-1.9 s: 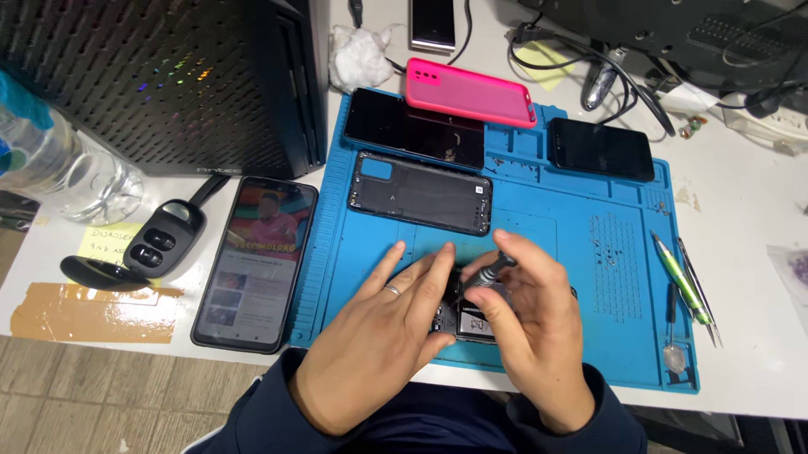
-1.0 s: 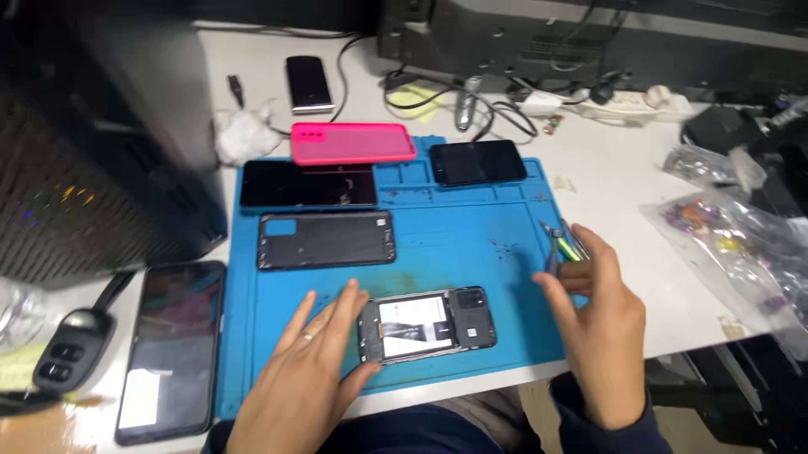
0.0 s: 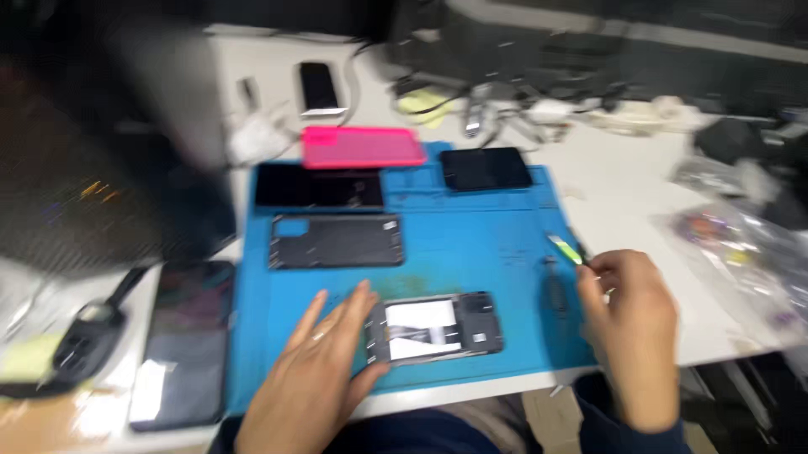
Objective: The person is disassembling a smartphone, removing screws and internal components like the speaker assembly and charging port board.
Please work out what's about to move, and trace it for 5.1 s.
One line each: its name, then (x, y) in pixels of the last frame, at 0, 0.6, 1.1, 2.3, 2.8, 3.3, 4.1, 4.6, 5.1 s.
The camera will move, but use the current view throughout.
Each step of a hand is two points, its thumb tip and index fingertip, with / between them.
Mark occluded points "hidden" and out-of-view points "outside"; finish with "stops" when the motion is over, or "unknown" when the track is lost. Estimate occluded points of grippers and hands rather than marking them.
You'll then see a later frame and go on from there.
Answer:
thin black-handled pry tool: hidden (400, 298) (394, 301) (383, 309) (386, 308) (390, 311) (368, 327) stops
right hand: (581, 275)/(588, 272) (393, 316)/(402, 283) (387, 322)/(397, 285) (384, 315)/(384, 302) (378, 319)/(383, 299) (394, 315)/(391, 298) (381, 324)/(362, 313) (375, 324)/(356, 311) (374, 316)/(353, 312)

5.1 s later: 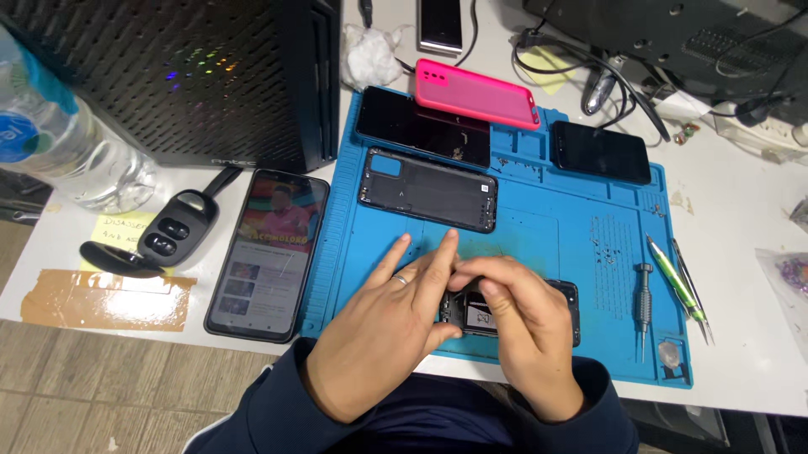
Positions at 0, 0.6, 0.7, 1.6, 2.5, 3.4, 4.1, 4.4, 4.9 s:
right hand: (482, 281)/(456, 271) (487, 287)/(458, 265) (473, 296)/(459, 253) (462, 298)/(464, 282) (467, 295)/(465, 272) (475, 294)/(483, 289) (471, 293)/(468, 273) (479, 286)/(474, 274) (473, 288)/(486, 271)

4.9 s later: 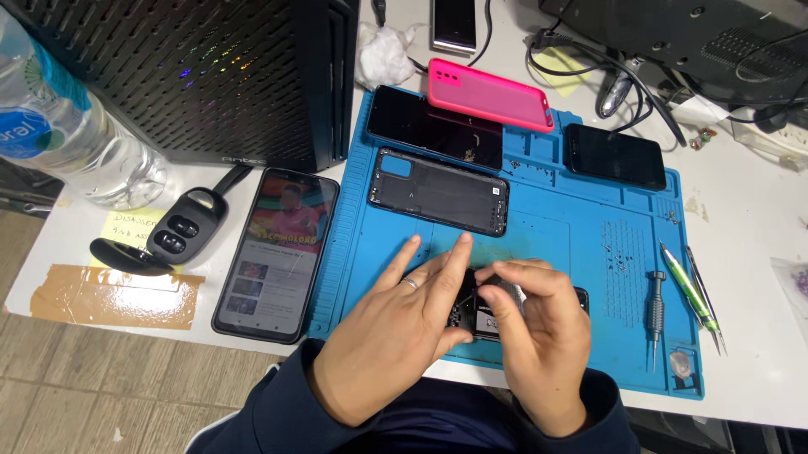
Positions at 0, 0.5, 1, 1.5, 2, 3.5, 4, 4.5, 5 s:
thin black-handled pry tool: (489, 281) (491, 283) (533, 282) (600, 300) (619, 319) (617, 317) (615, 317) (616, 319) (605, 323)
small black speaker assembly: (463, 308) (463, 308) (463, 308) (480, 294) (487, 297) (415, 248) (413, 250) (416, 260) (416, 300)
left hand: (470, 344)/(470, 239) (471, 344)/(471, 239) (477, 342)/(472, 236) (499, 332)/(495, 290) (487, 334)/(485, 322) (427, 210)/(422, 214) (425, 215)/(422, 220) (425, 263)/(414, 261) (420, 349)/(412, 344)
right hand: (483, 293)/(497, 276) (486, 291)/(497, 271) (536, 289)/(552, 270) (607, 306)/(634, 290) (625, 324)/(656, 311) (630, 325)/(659, 312) (625, 324)/(648, 307) (619, 324)/(651, 302) (610, 321)/(633, 323)

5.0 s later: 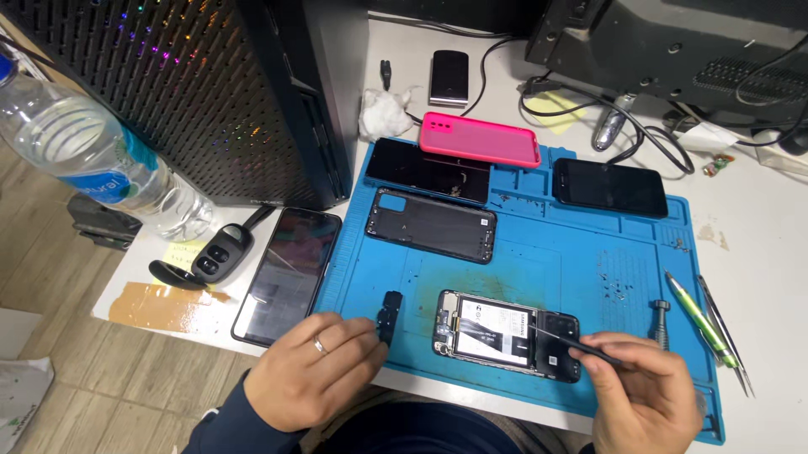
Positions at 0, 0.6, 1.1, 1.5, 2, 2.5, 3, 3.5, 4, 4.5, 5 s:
thin black-handled pry tool: (593, 352) (600, 351) (728, 402) (708, 364) (694, 358) stops
small black speaker assembly: (389, 317) (392, 307) (402, 293) (407, 281) (402, 277) (401, 273) (401, 275) (404, 280) (407, 282) (407, 286) (437, 269)
left hand: (381, 357)/(378, 353) (379, 323)/(376, 326) (397, 292)/(398, 279) (402, 278)/(406, 263) (396, 268)/(398, 248) (392, 270)/(396, 243) (383, 255)/(398, 245) (382, 253)/(401, 250) (393, 262)/(400, 254) (390, 258)/(398, 261) (399, 279)/(403, 280)
right hand: (589, 348)/(612, 350) (589, 348)/(612, 346) (721, 370)/(732, 374) (688, 344)/(706, 341) (409, 304)/(410, 301) (409, 297)/(408, 314) (409, 298)/(412, 311) (411, 304)/(412, 318) (411, 304)/(411, 320) (413, 306)/(416, 326) (447, 285)/(443, 299)

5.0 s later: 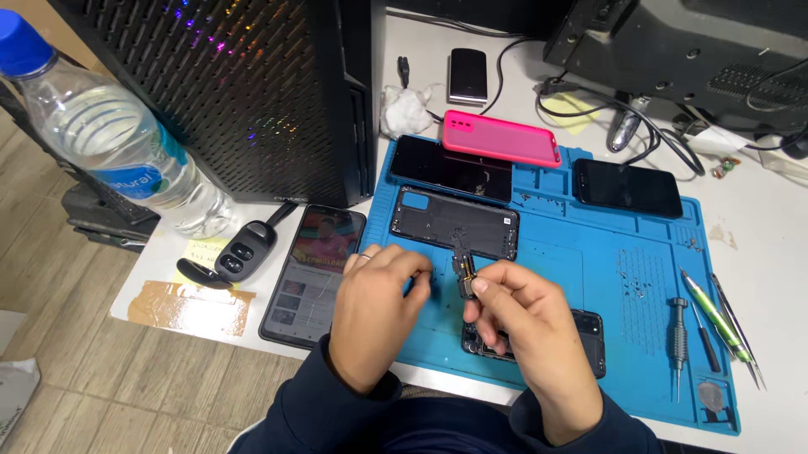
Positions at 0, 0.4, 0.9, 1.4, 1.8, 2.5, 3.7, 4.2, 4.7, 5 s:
small black speaker assembly: (465, 266) (454, 263) (443, 267) (439, 274) (449, 275) (443, 281) (502, 249) (505, 249) (508, 251) (480, 260)
left hand: (423, 276)/(426, 277) (419, 257)/(430, 252) (424, 267)/(430, 266) (426, 270)/(425, 274) (431, 273)/(438, 269) (427, 276)/(426, 282) (419, 266)/(425, 270) (407, 381)/(405, 373) (436, 286)/(436, 286) (443, 270)/(453, 262)
right hand: (475, 282)/(471, 295) (469, 283)/(461, 294) (458, 289)/(457, 302) (449, 300)/(450, 306) (458, 295)/(454, 308) (454, 299)/(453, 316) (500, 276)/(497, 283) (503, 275)/(499, 284) (512, 275)/(506, 282) (487, 284)/(479, 290)

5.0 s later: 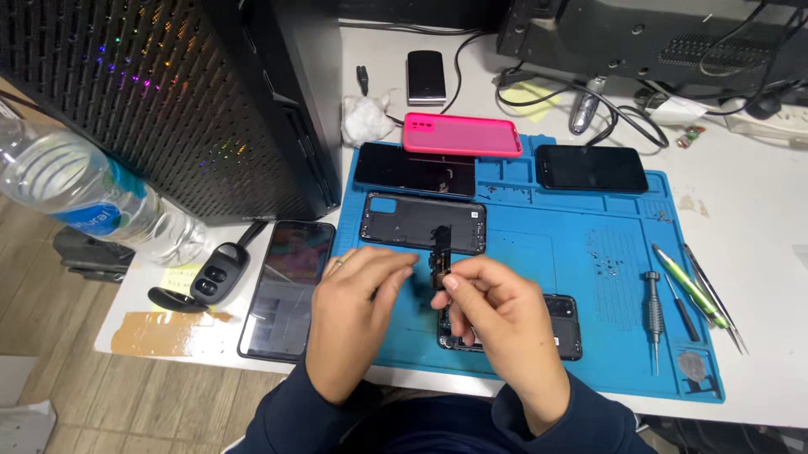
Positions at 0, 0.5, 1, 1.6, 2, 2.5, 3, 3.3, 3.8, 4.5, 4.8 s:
small black speaker assembly: (441, 257) (411, 275) (402, 276) (412, 281) (415, 284) (415, 295) (410, 303) (408, 299) (408, 299) (420, 291) (419, 294)
left hand: (406, 272)/(415, 262) (401, 276)/(404, 273) (393, 279)/(398, 281) (403, 281)/(404, 270) (406, 282)/(404, 274) (402, 289)/(402, 294) (396, 297)/(394, 300) (392, 297)/(391, 299) (392, 298)/(388, 300) (403, 290)/(401, 284) (404, 285)/(402, 290)
right hand: (450, 280)/(443, 287) (427, 295)/(426, 299) (419, 299)/(424, 296) (430, 295)/(425, 310) (423, 295)/(424, 318) (419, 307)/(430, 334) (421, 315)/(436, 340) (418, 314)/(426, 338) (420, 311)/(425, 330) (426, 307)/(418, 326) (423, 306)/(414, 330)

